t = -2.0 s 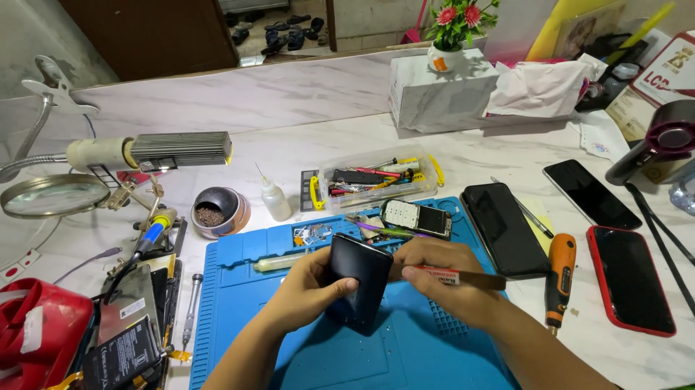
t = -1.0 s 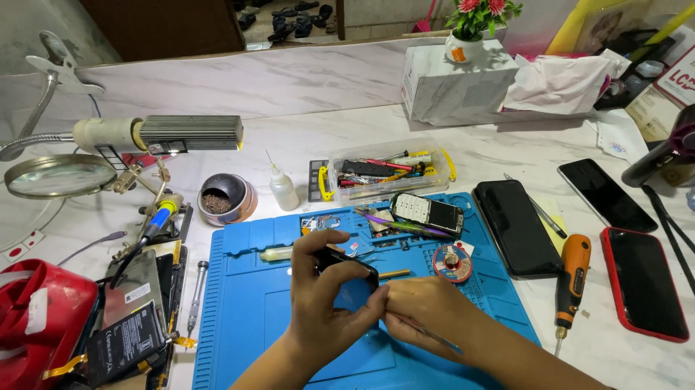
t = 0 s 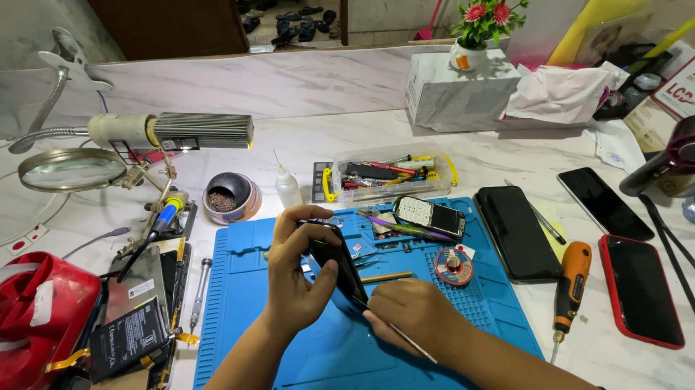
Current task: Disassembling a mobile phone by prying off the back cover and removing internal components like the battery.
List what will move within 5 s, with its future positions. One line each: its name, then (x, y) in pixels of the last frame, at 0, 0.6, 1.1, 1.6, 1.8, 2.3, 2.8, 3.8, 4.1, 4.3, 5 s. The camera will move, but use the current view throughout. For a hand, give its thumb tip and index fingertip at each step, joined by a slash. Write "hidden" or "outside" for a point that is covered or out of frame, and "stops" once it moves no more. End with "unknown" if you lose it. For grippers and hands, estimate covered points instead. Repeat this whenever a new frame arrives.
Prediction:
black smartphone body: (339, 265) (345, 270) (368, 277) (407, 230) (435, 204) (461, 196) (430, 216) (433, 243) (405, 274) (377, 317) (345, 336)
dark phone back cover: (337, 266) (340, 269) (359, 278) (331, 262) (321, 242) (350, 249) (348, 310) (293, 335) (288, 334) (290, 332) (300, 344)
flat metal pry tool with red and white label: (407, 339) (445, 320) (431, 332) (477, 239) (513, 229) (539, 229) (507, 229) (512, 227) (468, 235) (415, 268) (398, 266)
left hand: (331, 261)/(337, 246) (341, 260)/(340, 245) (386, 301)/(374, 298) (340, 269)/(322, 276) (318, 259)/(312, 257) (315, 220)/(300, 194) (356, 274)/(353, 275) (280, 289)/(288, 285) (267, 292)/(271, 277) (281, 272)/(274, 264) (332, 288)/(362, 279)
right hand: (366, 313)/(380, 318) (410, 276)/(392, 270) (386, 292)/(388, 306) (447, 224)/(431, 222) (482, 210)/(474, 203) (508, 206)/(499, 200) (477, 212)/(471, 202) (468, 215)/(456, 210) (426, 239)/(410, 250) (387, 274)/(389, 300) (389, 275)/(391, 260)

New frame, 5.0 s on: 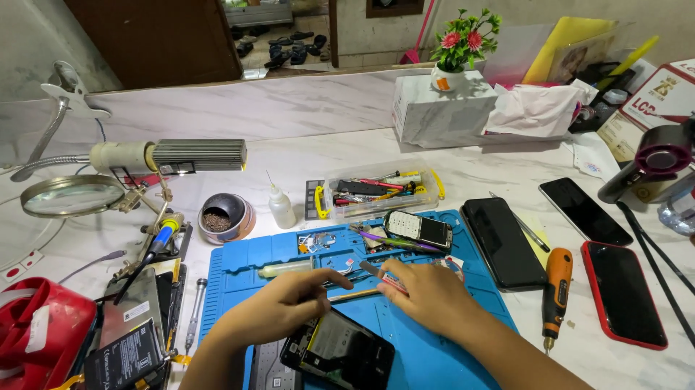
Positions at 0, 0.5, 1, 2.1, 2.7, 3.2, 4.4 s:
black smartphone body: (339, 349) (345, 253) (345, 333) (367, 346) (356, 346) stops
flat metal pry tool with red and white label: (389, 280) (391, 286) (393, 294) (393, 294) (391, 293) (389, 285) (390, 285)
thin gold-handled craft knife: (354, 295) (354, 295) (354, 295) (353, 243) (356, 244) (352, 242) (340, 244)
left hand: (325, 302)/(354, 292) (296, 255)/(307, 246) (310, 265)/(310, 262) (325, 264)/(316, 264) (316, 256)/(309, 265) (322, 261)/(321, 252) (307, 251)/(304, 251)
right hand: (381, 288)/(382, 274) (396, 261)/(381, 244) (361, 356)/(347, 321) (377, 335)/(381, 334) (394, 309)/(397, 287) (390, 276)/(381, 281) (407, 187)/(386, 186)

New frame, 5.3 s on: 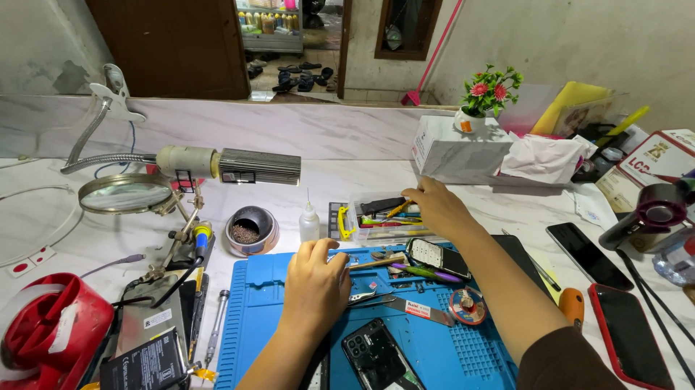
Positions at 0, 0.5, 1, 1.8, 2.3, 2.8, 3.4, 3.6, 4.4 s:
black smartphone body: (381, 359) (381, 359) (381, 359) (381, 359) (381, 359) (398, 383) outside stops
silver precision screwdriver: (217, 326) (217, 326) (217, 326) (324, 317) (394, 311) (390, 336) stops
left hand: (341, 270)/(339, 268) (340, 270)/(339, 268) (303, 244)/(313, 237) (228, 291)/(238, 273) (395, 309)/(403, 303) (361, 335)/(366, 307) (373, 338)/(376, 329) (378, 337)/(379, 328) (389, 343)/(380, 343)
right hand: (431, 206)/(403, 194) (405, 206)/(400, 209) (405, 218)/(403, 208) (442, 299)/(437, 281) (397, 328)/(398, 294) (397, 346)/(408, 318) (393, 348)/(399, 323) stops

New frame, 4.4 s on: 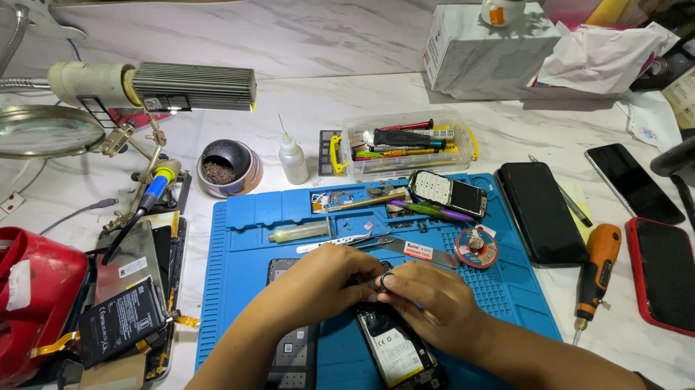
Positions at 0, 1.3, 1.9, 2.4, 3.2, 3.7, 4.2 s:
silver precision screwdriver: (383, 282) (384, 289) (388, 283) (387, 283) (393, 275) (395, 275) (403, 273)
left hand: (379, 294)/(368, 295) (381, 298)/(399, 281) (398, 308)/(394, 292) (382, 300)/(380, 299) (393, 300)/(380, 287) (392, 300)/(375, 294) (403, 303)/(382, 285)
right hand: (383, 299)/(388, 282) (387, 304)/(391, 291) (386, 296)/(391, 279) (387, 293)/(395, 278) (391, 287)/(398, 266) (393, 286)/(398, 264) (402, 277)/(407, 254)

